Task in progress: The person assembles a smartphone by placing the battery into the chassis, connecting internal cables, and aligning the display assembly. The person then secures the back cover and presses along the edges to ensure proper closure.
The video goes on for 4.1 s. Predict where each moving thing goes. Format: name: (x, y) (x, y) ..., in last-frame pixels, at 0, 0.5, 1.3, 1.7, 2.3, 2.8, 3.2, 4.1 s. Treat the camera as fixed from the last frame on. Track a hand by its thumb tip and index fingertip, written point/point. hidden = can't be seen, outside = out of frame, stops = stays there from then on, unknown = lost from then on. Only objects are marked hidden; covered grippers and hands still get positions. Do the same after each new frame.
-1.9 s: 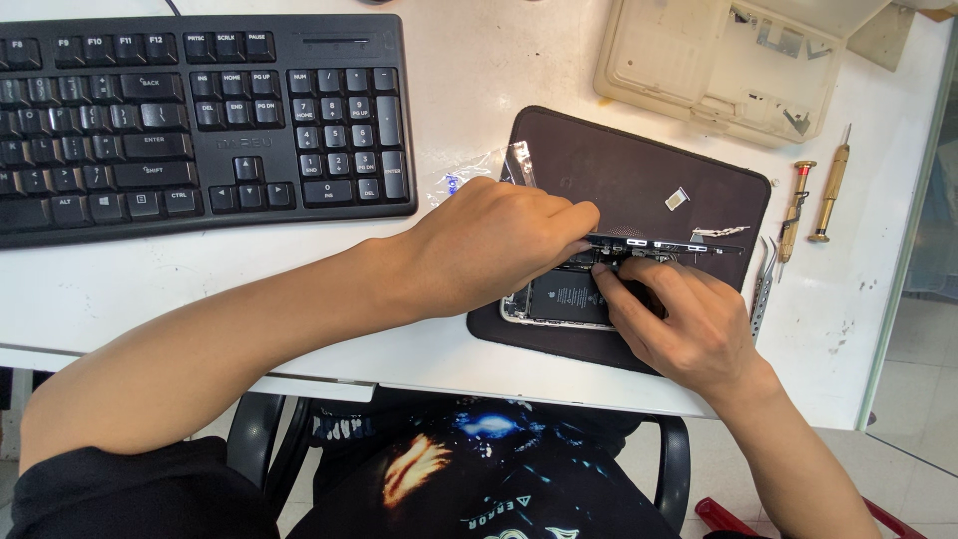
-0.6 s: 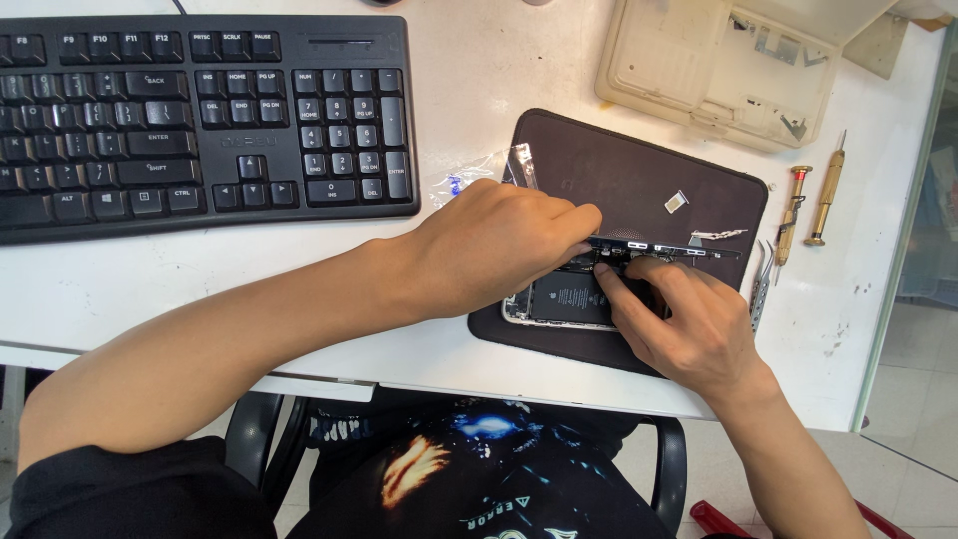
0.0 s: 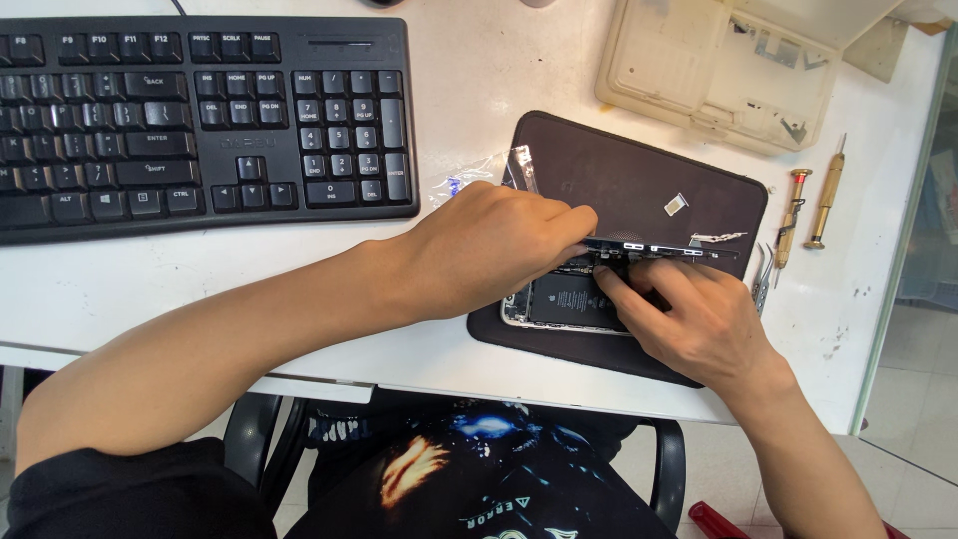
left hand: (581, 251)/(556, 246) (571, 247)/(550, 248) (559, 250)/(555, 246) (554, 249)/(554, 249) (557, 245)/(555, 247) (543, 255)/(549, 251) (550, 249)/(552, 250) (552, 257)/(555, 252)

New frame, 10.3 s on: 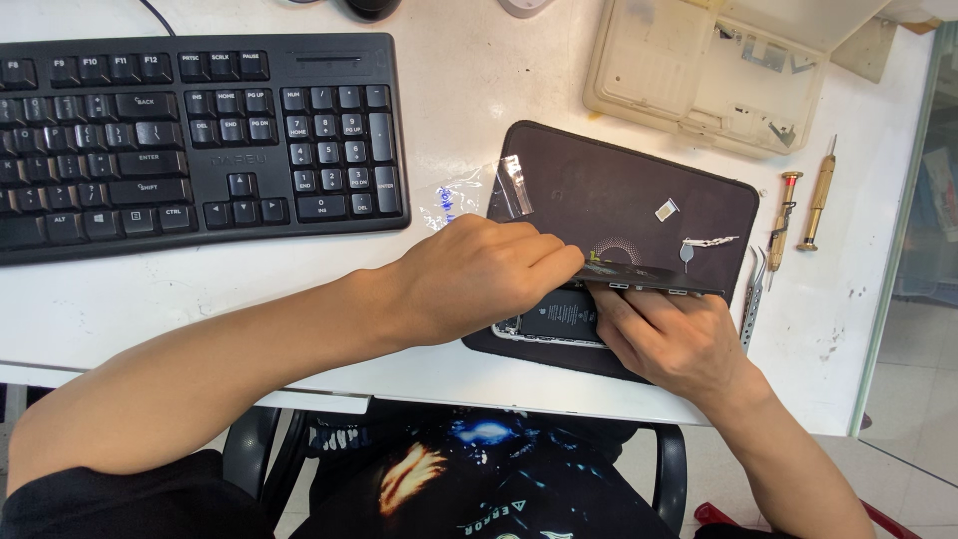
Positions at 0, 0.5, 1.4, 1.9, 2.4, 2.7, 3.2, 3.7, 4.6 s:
left hand: (541, 270)/(544, 266) (539, 270)/(541, 269) (548, 273)/(545, 273) (545, 277)/(542, 275) (548, 277)/(555, 267) (550, 277)/(555, 267) (547, 276)/(561, 262) (550, 278)/(567, 266) (546, 280)/(588, 252)
right hand: (605, 309)/(591, 280) (607, 302)/(594, 278) (607, 303)/(598, 281) (605, 307)/(596, 281) (602, 322)/(599, 286) (599, 312)/(593, 288) (607, 307)/(602, 292) (603, 306)/(604, 296) (583, 288)/(591, 290)

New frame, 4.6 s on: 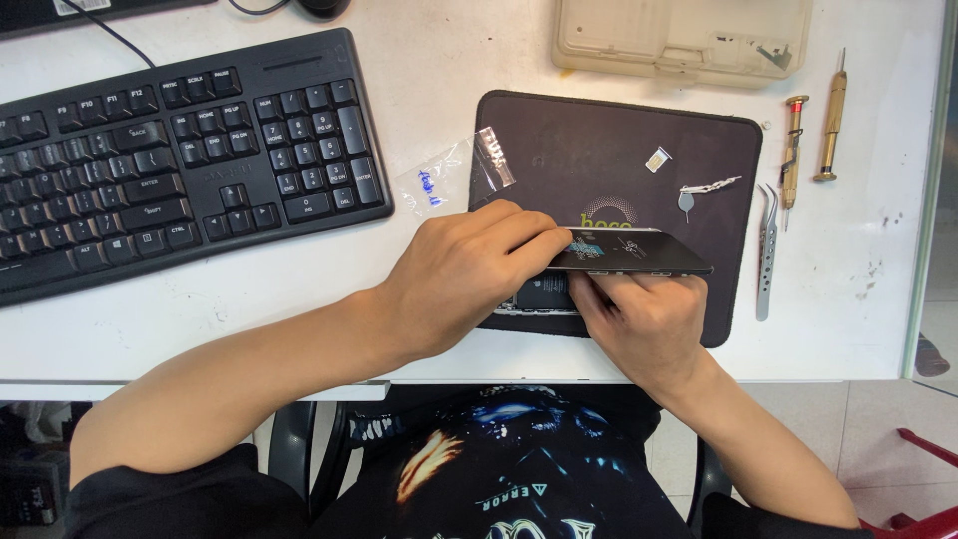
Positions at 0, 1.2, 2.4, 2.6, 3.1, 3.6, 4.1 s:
right hand: (573, 268)/(582, 269) (568, 271)/(571, 262) (564, 277)/(570, 271) (564, 276)/(569, 273) (562, 279)/(565, 275) (571, 292)/(567, 272) (603, 283)/(599, 260)

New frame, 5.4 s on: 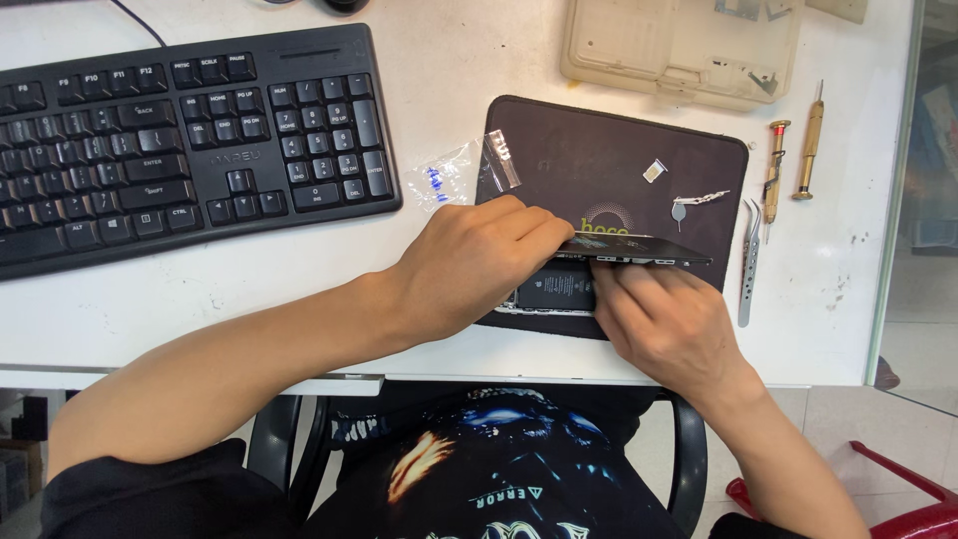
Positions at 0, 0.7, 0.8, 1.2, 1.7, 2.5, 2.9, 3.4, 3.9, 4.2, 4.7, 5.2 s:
black smartphone display panel: (593, 247) (589, 246) (589, 249) (588, 267) (588, 292) (582, 296) (582, 276) (589, 269) stops
smartphone chassis with battery: (575, 289) (575, 289) (575, 289) (575, 289) (588, 316) (582, 309) (583, 289) (589, 281) stops
left hand: (527, 256)/(557, 232) (531, 257)/(556, 232) (533, 258)/(554, 236) (551, 312)/(558, 245) (555, 333)/(574, 254) (565, 344)/(607, 245) (546, 326)/(627, 214) (550, 318)/(626, 201) (554, 315)/(622, 197) (550, 312)/(620, 196) (547, 312)/(618, 201) (553, 312)/(617, 206)
right hand: (610, 292)/(600, 266) (601, 282)/(594, 264) (605, 286)/(597, 266) (698, 320)/(686, 309) (607, 341)/(614, 260) (592, 334)/(592, 249) (596, 329)/(600, 232) (600, 321)/(611, 209) (599, 314)/(612, 204) (597, 310)/(614, 202) (593, 313)/(607, 210) (594, 312)/(608, 228)

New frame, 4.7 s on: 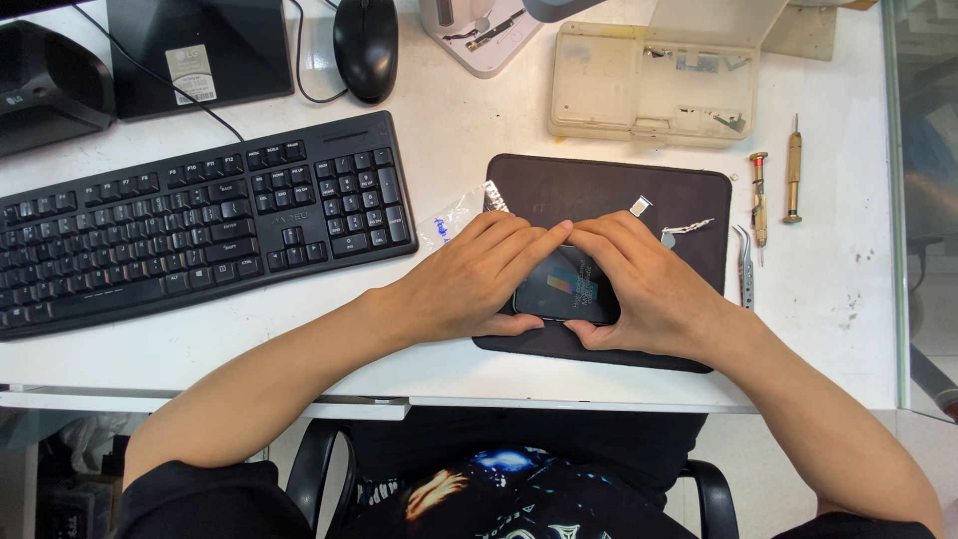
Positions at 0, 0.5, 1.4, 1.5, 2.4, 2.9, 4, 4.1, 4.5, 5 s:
black smartphone display panel: (554, 283) (556, 286) (552, 284) (550, 284) (549, 285) (548, 284) (566, 280) (563, 279) (574, 277) (592, 279)
smartphone chassis with battery: (552, 292) (553, 294) (550, 291) (549, 291) (552, 293) (552, 294) (569, 281) (565, 281) (567, 274) (579, 274)
small SIM card tray: (639, 205) (639, 205) (639, 205) (639, 205) (639, 205) (639, 205) (639, 205) (625, 195) (618, 196) (629, 244)
left hand: (531, 333)/(566, 226) (536, 332)/(567, 231) (534, 330)/(543, 262) (535, 330)/(544, 263) (529, 329)/(540, 261) (529, 331)/(540, 260) (539, 326)/(557, 235) (536, 323)/(559, 233) (533, 320)/(568, 239) (549, 294)/(569, 256)
right hand: (573, 333)/(565, 237) (574, 332)/(569, 253) (573, 334)/(574, 263) (569, 333)/(571, 264) (568, 331)/(570, 263) (566, 331)/(568, 262) (623, 211)/(642, 181) (614, 203)/(630, 184) (616, 203)/(632, 192) (655, 235)/(661, 226)

